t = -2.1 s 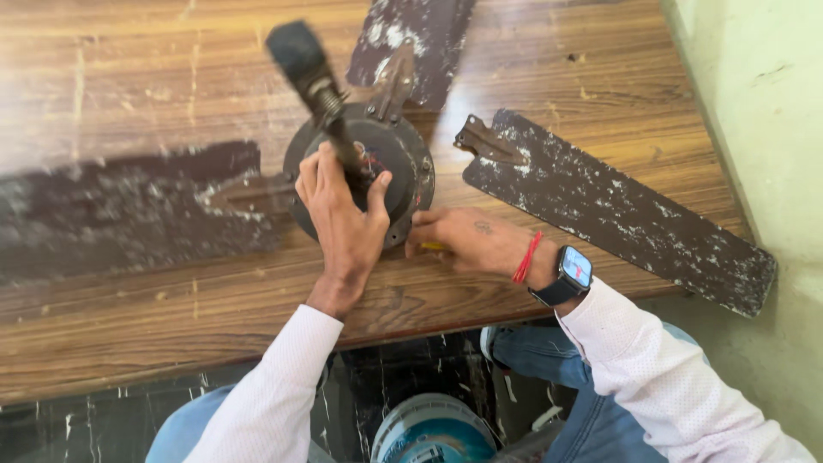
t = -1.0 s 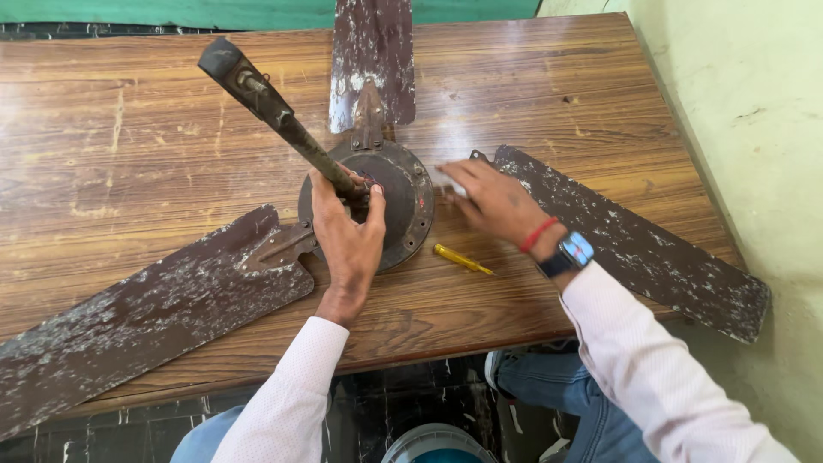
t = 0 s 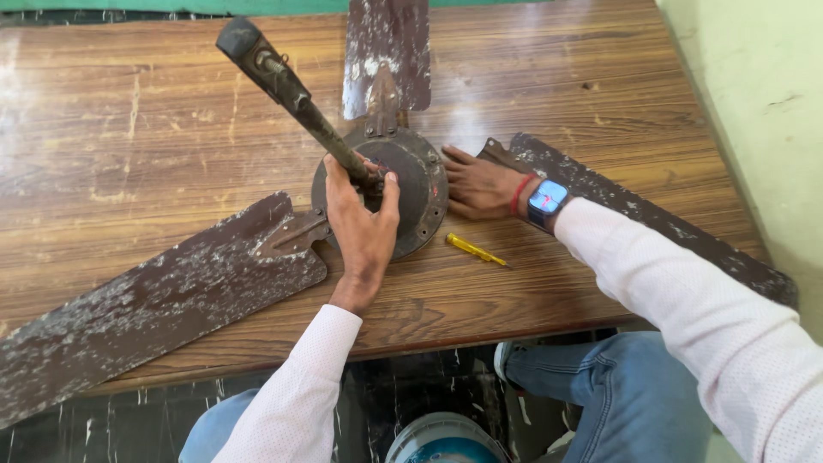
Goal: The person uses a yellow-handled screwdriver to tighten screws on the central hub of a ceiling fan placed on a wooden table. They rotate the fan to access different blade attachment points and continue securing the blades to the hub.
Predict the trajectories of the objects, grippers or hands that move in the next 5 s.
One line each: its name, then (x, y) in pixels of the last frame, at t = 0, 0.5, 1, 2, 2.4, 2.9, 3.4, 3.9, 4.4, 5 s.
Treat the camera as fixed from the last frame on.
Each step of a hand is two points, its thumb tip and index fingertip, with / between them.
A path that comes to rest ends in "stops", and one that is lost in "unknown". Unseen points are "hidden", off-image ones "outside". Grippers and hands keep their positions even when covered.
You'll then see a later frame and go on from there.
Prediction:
yellow-handled screwdriver: (476, 251) (476, 251) (476, 251) (476, 251) (476, 251) (475, 247) (473, 244) (466, 241) (486, 210) (505, 179)
left hand: (388, 175)/(366, 164) (394, 170)/(372, 161) (397, 169)/(370, 152) (392, 164)/(368, 144) (389, 161)/(363, 141) (380, 163)/(365, 154) (378, 152)/(354, 140) (376, 145)/(354, 139) (375, 152)/(358, 133) (384, 162)/(379, 139)
right hand: (438, 202)/(416, 185) (472, 210)/(471, 206) (431, 265)/(430, 253) (435, 276)/(442, 266) (429, 283)/(426, 272) (433, 270)/(442, 261) (455, 258)/(462, 239) (466, 248)/(466, 235) (480, 200)/(482, 173) (516, 170)/(521, 135)

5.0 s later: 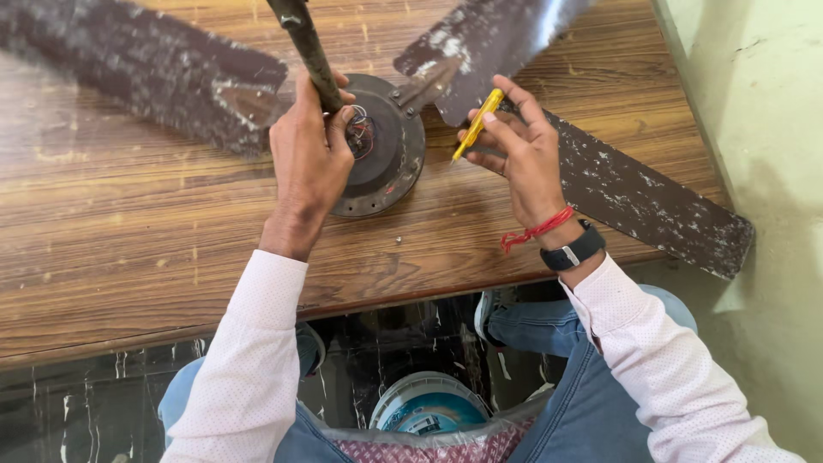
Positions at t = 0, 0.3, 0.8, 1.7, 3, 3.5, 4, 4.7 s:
yellow-handled screwdriver: (477, 125) (477, 120) (477, 115) (450, 126) (438, 134) (432, 140) stops
left hand: (345, 108)/(338, 80) (364, 110)/(353, 88) (380, 130)/(359, 89) (411, 189)/(346, 90) (414, 190)/(354, 88) stops
right hand: (490, 118)/(496, 79) (485, 118)/(503, 73) (471, 119)/(497, 73) (453, 126)/(464, 71) (439, 133)/(446, 96) (434, 136)/(431, 110) (439, 137)/(432, 118) (431, 137)/(426, 105)

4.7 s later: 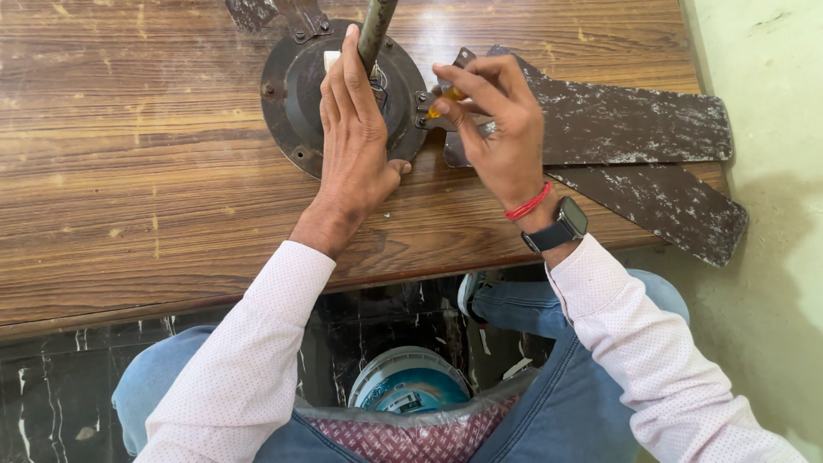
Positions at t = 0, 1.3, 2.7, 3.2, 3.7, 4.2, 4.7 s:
brown ceiling fan with downrod: (343, 103) (342, 103) (341, 102) (347, 101) (352, 111) stops
right hand: (436, 103)/(434, 65) (449, 94)/(451, 78) (451, 94)/(456, 76) (460, 91)/(463, 71) (462, 101)/(464, 80) stops

